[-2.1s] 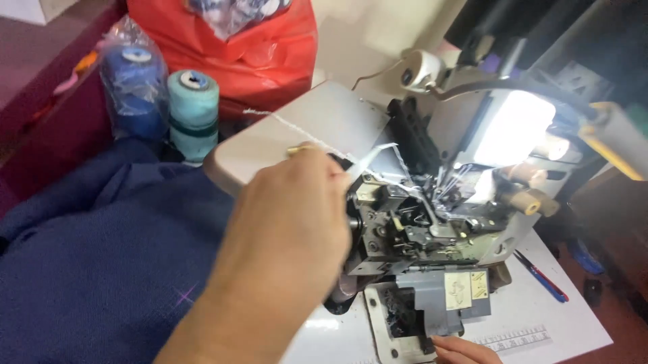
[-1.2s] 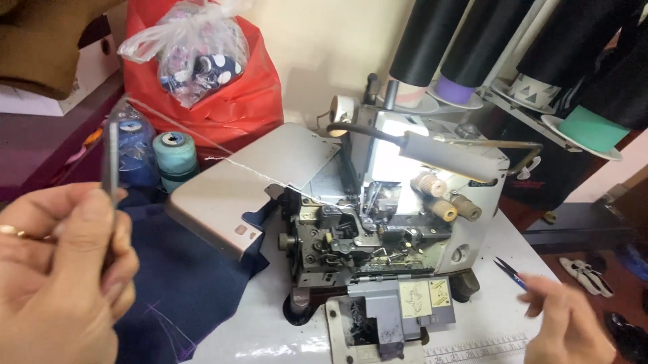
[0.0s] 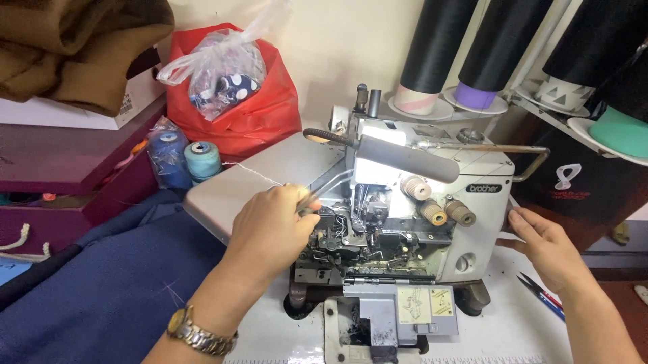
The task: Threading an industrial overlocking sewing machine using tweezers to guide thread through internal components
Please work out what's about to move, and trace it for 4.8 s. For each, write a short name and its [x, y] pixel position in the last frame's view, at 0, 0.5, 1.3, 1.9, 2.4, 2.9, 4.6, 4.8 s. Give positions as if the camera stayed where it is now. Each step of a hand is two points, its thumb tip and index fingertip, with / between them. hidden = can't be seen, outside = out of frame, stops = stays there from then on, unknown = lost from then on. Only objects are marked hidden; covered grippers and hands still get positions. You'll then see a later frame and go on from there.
metal tweezers: [317, 193] [336, 196] [261, 188] [247, 212] [179, 273] [189, 304] [432, 258] [430, 256]
thin single thread strand: hidden hidden [306, 226] [304, 244] [269, 249] hidden [367, 216] [365, 215]
left hand: [311, 220]/[300, 225] [327, 220]/[335, 218] [295, 215]/[286, 221] [283, 235]/[278, 226] [176, 265]/[205, 271] [200, 313]/[207, 311] unknown
right hand: [512, 213]/[492, 212] [511, 214]/[492, 213] [504, 206]/[488, 197] [504, 193]/[483, 204] [498, 186]/[492, 217] [502, 193]/[490, 200] [425, 257]/[423, 246] [424, 253]/[418, 241]

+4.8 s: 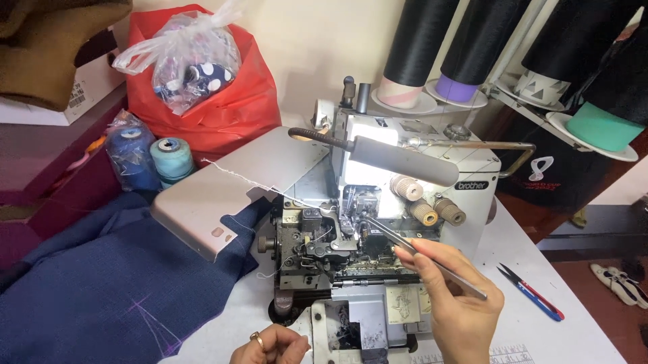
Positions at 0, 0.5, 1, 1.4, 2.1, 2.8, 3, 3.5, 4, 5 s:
metal tweezers: [425, 259] [420, 238] [461, 235] [479, 250] [518, 284] [465, 310] [480, 307] [475, 305] [547, 286] [505, 184]
thin single thread strand: [356, 217] [370, 218] [399, 217] [407, 222] [400, 245] [415, 279] [406, 280] [405, 293] [374, 276] [365, 260]
right hand: [419, 256]/[413, 244] [437, 243]/[430, 236] [485, 251]/[479, 239] [507, 264]/[500, 250] [548, 280]/[521, 276] [395, 299]/[404, 266] [414, 291]/[407, 287] [413, 299]/[401, 304] [481, 274]/[471, 245] [496, 186]/[500, 210]

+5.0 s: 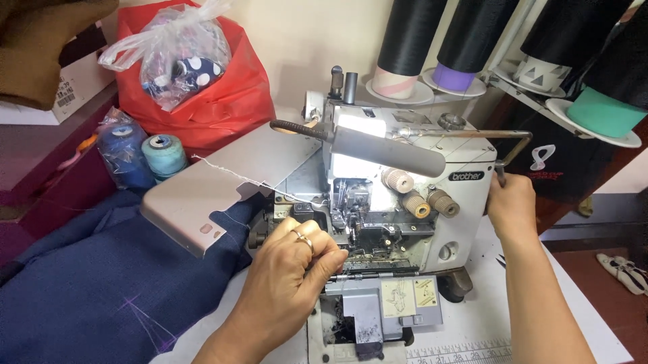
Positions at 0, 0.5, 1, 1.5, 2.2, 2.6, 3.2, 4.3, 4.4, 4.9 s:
metal tweezers: [500, 174] [497, 175] [504, 197] [504, 195] [601, 227] [464, 288] [426, 278] [436, 254] [437, 254] [423, 249]
white thread chain: [250, 181] [250, 181] [250, 181] [250, 181] [250, 181] [250, 181] [250, 181] [250, 181] [250, 181] [297, 197]
thin single thread strand: [348, 254] [347, 254] [347, 254] [345, 253] [346, 245] [349, 230] [347, 239] [362, 220] [362, 220] [357, 216]
left hand: [342, 250]/[322, 276] [340, 248]/[322, 275] [340, 250]/[320, 277] [339, 247]/[318, 274] [342, 240]/[326, 270] [344, 230]/[333, 261] [342, 231]/[333, 261] [309, 269]/[287, 271] [273, 255]/[257, 265] [280, 172]/[280, 183]
right hand: [492, 176]/[495, 201] [488, 172]/[487, 191] [495, 179]/[496, 217] [490, 177]/[488, 211] [633, 226]/[603, 226] [474, 288]/[446, 273] [412, 280]/[406, 259] [427, 245]/[423, 233] [429, 244]/[426, 233] [416, 239]/[412, 228]

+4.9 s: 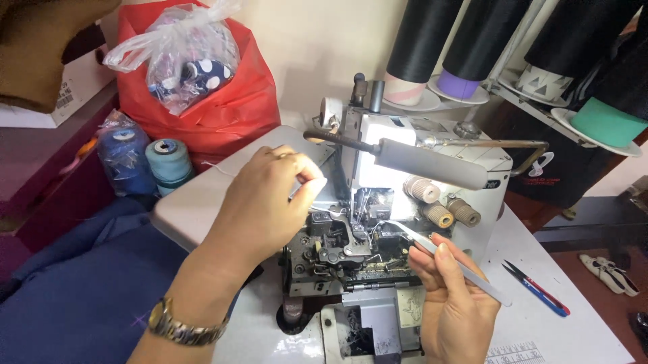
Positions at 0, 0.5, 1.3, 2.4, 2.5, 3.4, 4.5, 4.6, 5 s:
metal tweezers: [449, 259] [435, 259] [389, 234] [478, 264] [482, 267] [502, 296] [316, 309] [317, 309] [283, 278]
white thread chain: [319, 206] [329, 210] [333, 213] [323, 195] [308, 205] [319, 209] [299, 206] [313, 209] [318, 186]
left hand: [308, 181]/[308, 193] [318, 190]/[303, 197] [310, 204]/[320, 205] [280, 187]/[299, 188] [266, 177]/[281, 182] [306, 210]/[308, 203] [265, 192]/[256, 194] [283, 210]/[262, 197] [284, 162]/[271, 162]
right hand: [442, 249]/[436, 237] [425, 246]/[420, 237] [398, 233]/[395, 226] [521, 259]/[471, 250] [516, 260]/[474, 255] [527, 275]/[486, 276] [203, 361]/[209, 362] [197, 363]/[213, 359] [156, 329]/[180, 323]

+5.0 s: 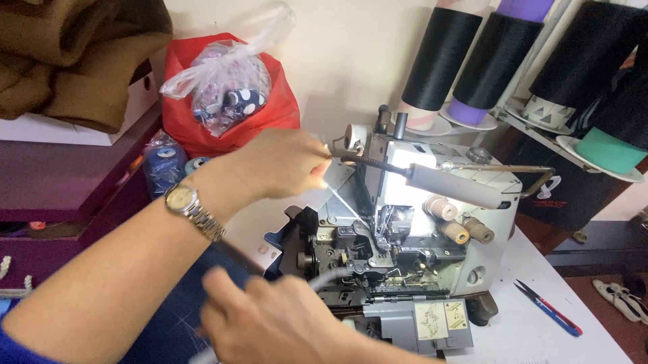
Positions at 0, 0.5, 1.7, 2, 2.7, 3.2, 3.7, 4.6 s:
metal tweezers: [316, 283] [277, 221] [475, 300] [556, 333] [469, 281] [468, 281] [462, 349] outside
grey swing-out cloth plate: [261, 219] [278, 204] [356, 255] stops
white thread chain: [342, 202] [347, 188] [315, 227] [342, 230] [370, 230] stops
left hand: [314, 180]/[303, 179] [338, 154]/[315, 161] [286, 217]/[274, 224] [327, 220]/[325, 207] [358, 230]/[347, 233] [362, 231]/[350, 232] [366, 233]/[358, 237] [365, 233]/[358, 236]
right hand: [208, 324]/[226, 320] [202, 240]/[203, 254] [352, 310]/[340, 285] [551, 330]/[497, 311] [459, 274]/[445, 264] [462, 271]/[443, 265] [452, 346]/[439, 334] outside

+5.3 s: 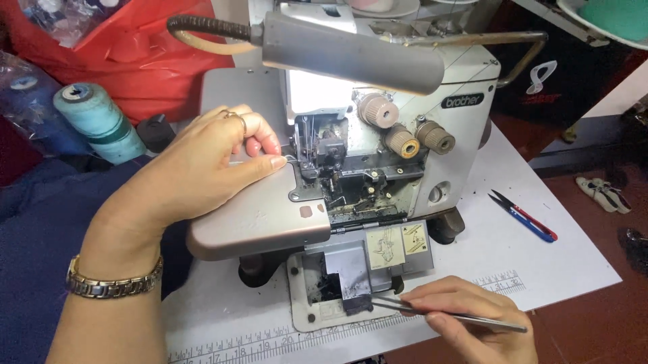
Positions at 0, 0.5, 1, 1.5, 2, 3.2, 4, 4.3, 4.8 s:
metal tweezers: [449, 314] [508, 275] [492, 255] [491, 253] [491, 252] [492, 253] [491, 253] [492, 252] [535, 195]
white thread chain: [290, 159] [289, 160] [278, 157] [280, 157] [282, 155] [283, 153] [280, 151] [280, 151] [275, 150]
left hand: [278, 159]/[274, 166] [275, 165]/[270, 170] [262, 162]/[256, 148] [264, 157]/[248, 168] [258, 149]/[246, 162] [247, 151]/[240, 164] [244, 147]/[243, 156] [242, 147]/[239, 158] [241, 145]/[246, 147]
right hand: [428, 312]/[414, 306] [534, 259]/[496, 262] [527, 229]/[493, 248] [526, 230]/[492, 246] [525, 230]/[491, 243] [525, 230]/[490, 244] [523, 229]/[491, 245] [524, 229]/[491, 244] [536, 192]/[522, 183]

